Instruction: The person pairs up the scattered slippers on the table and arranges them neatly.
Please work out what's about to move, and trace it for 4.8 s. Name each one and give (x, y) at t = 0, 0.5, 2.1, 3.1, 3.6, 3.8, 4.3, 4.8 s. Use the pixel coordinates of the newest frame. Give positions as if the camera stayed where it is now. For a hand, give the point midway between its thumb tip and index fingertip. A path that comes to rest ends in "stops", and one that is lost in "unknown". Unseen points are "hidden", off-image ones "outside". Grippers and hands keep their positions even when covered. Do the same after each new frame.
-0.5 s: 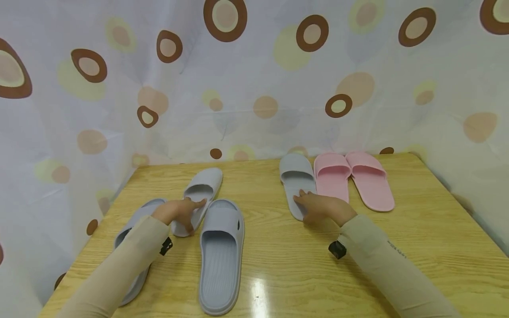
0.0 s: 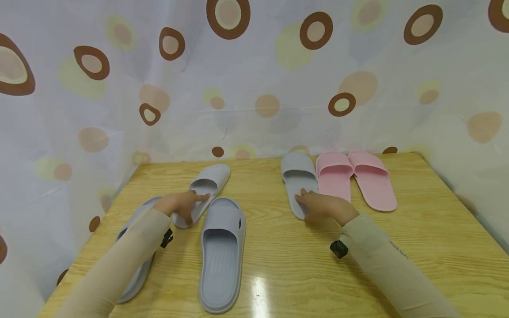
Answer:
light gray slipper: (204, 193) (207, 189) hidden (215, 183) (216, 183) stops
blue-gray thick-soled slipper: (222, 251) (222, 251) (222, 251) (216, 253) (208, 256) stops

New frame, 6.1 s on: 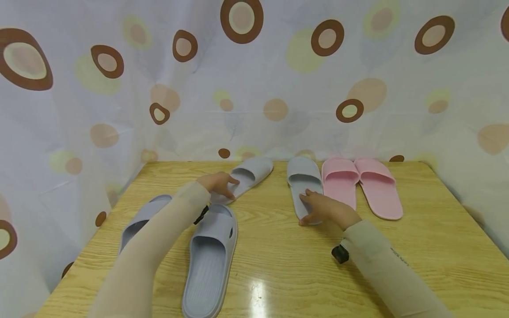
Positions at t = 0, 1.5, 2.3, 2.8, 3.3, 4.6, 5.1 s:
light gray slipper: (243, 180) (258, 186) (264, 188) (267, 188) (270, 189) stops
left hand: (244, 188) (258, 199) (266, 204) (271, 206) (275, 206) (277, 206) (269, 197)

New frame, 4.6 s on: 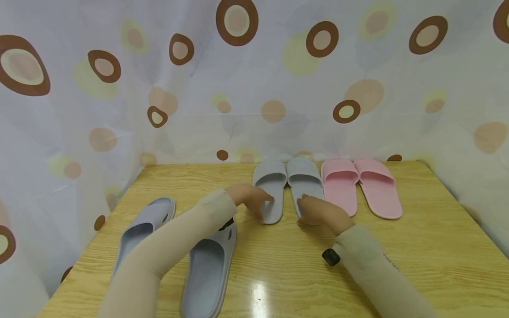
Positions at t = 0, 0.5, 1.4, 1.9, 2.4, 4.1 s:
blue-gray thick-soled slipper: (139, 240) (139, 240) (139, 240) (139, 240) (149, 247) (148, 247)
left hand: (275, 207) (267, 198) (211, 214) (172, 246) (164, 255) (169, 256)
right hand: (302, 210) (286, 204) (237, 238) (218, 261) (209, 284) (207, 298)

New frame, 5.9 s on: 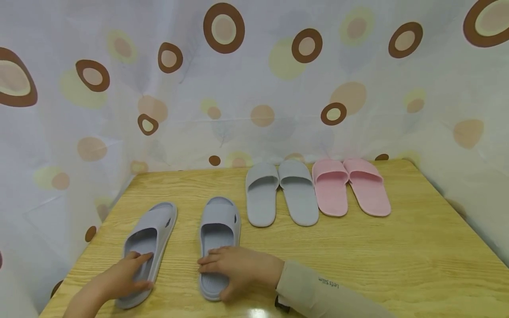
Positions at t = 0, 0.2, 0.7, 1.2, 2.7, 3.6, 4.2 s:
blue-gray thick-soled slipper: (219, 243) (221, 240) (222, 239) (222, 239) (226, 217) (226, 206) (227, 200)
blue-gray thick-soled slipper: (147, 250) (149, 248) (162, 242) (170, 239) (181, 221) (187, 211) (189, 205)
left hand: (164, 265) (167, 263) (178, 259) (181, 262) (192, 244) (197, 232) (201, 224)
right hand: (218, 278) (219, 274) (219, 274) (221, 272) (227, 245) (229, 236) (230, 231)

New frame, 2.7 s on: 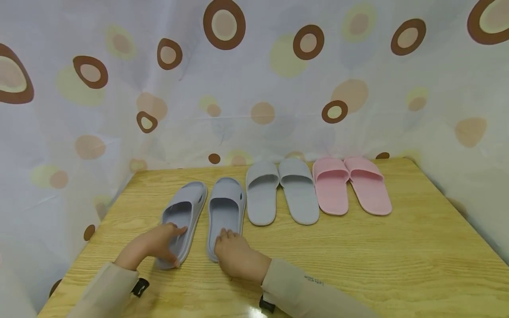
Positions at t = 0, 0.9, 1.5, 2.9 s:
blue-gray thick-soled slipper: (226, 216) (226, 205) (227, 199) hidden
blue-gray thick-soled slipper: (181, 220) (186, 210) (189, 203) hidden
left hand: (192, 243) (197, 231) (201, 223) unknown
right hand: (227, 244) (229, 235) (230, 229) unknown

